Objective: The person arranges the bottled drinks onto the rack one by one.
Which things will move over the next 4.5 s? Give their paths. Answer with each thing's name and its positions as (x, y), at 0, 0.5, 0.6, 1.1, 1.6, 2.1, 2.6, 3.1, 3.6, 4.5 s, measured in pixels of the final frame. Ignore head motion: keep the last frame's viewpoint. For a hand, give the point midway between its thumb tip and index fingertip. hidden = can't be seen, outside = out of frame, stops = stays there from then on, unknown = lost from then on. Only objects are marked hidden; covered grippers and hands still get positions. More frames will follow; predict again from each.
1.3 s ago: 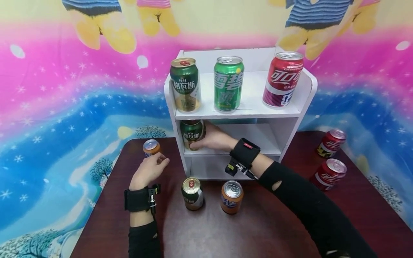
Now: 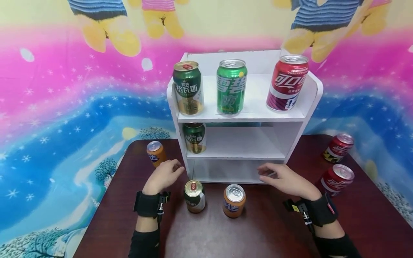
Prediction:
green and gold kvass can: (194, 196) (194, 196) (194, 196) (195, 196) (195, 195) (196, 194) (195, 190) (197, 177) (219, 157) (231, 143)
left hand: (185, 168) (189, 177) (193, 183) (204, 193) (200, 194) (202, 193) (202, 187) (203, 172) (228, 152) (239, 132)

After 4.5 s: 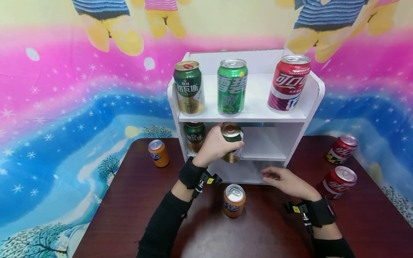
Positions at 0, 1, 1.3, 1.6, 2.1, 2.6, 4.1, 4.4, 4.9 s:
left hand: (240, 132) (238, 127) (238, 126) (235, 127) (229, 137) stops

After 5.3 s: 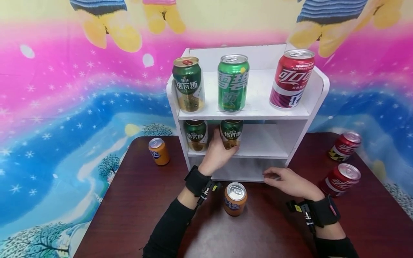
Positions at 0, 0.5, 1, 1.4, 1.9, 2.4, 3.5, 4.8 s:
left hand: (232, 135) (232, 135) (229, 140) (221, 153) (216, 167) (190, 166) (157, 147) (160, 141)

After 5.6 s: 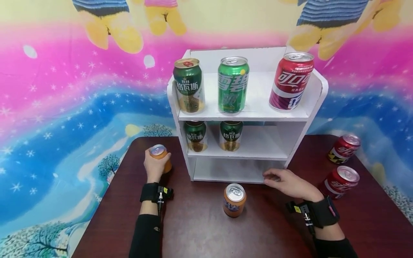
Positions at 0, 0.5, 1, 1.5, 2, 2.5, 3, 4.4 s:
orange Fanta can: (160, 158) (160, 153) (159, 155) (187, 165) (239, 166) (257, 155) (264, 148) (269, 137)
left hand: (163, 150) (164, 144) (164, 145) (196, 156) (250, 160) (271, 147) (276, 141) (271, 137)

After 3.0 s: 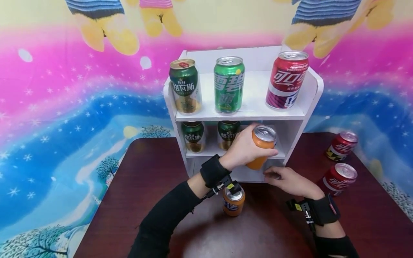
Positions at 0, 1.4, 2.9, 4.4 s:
orange Fanta can: (261, 147) (267, 136) (269, 135) (271, 135)

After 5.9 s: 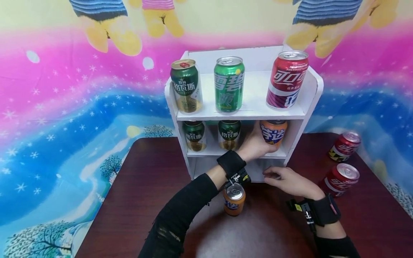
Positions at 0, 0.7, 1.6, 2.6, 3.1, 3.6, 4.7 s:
orange Fanta can: (234, 200) (234, 200) (234, 200) (234, 200) (234, 200) (234, 198) (231, 191)
left hand: (273, 131) (275, 130) (267, 140) (217, 167) (186, 161) (173, 163) (174, 163)
right hand: (266, 178) (267, 178) (266, 178) (256, 181) (238, 190) (229, 194) (228, 186)

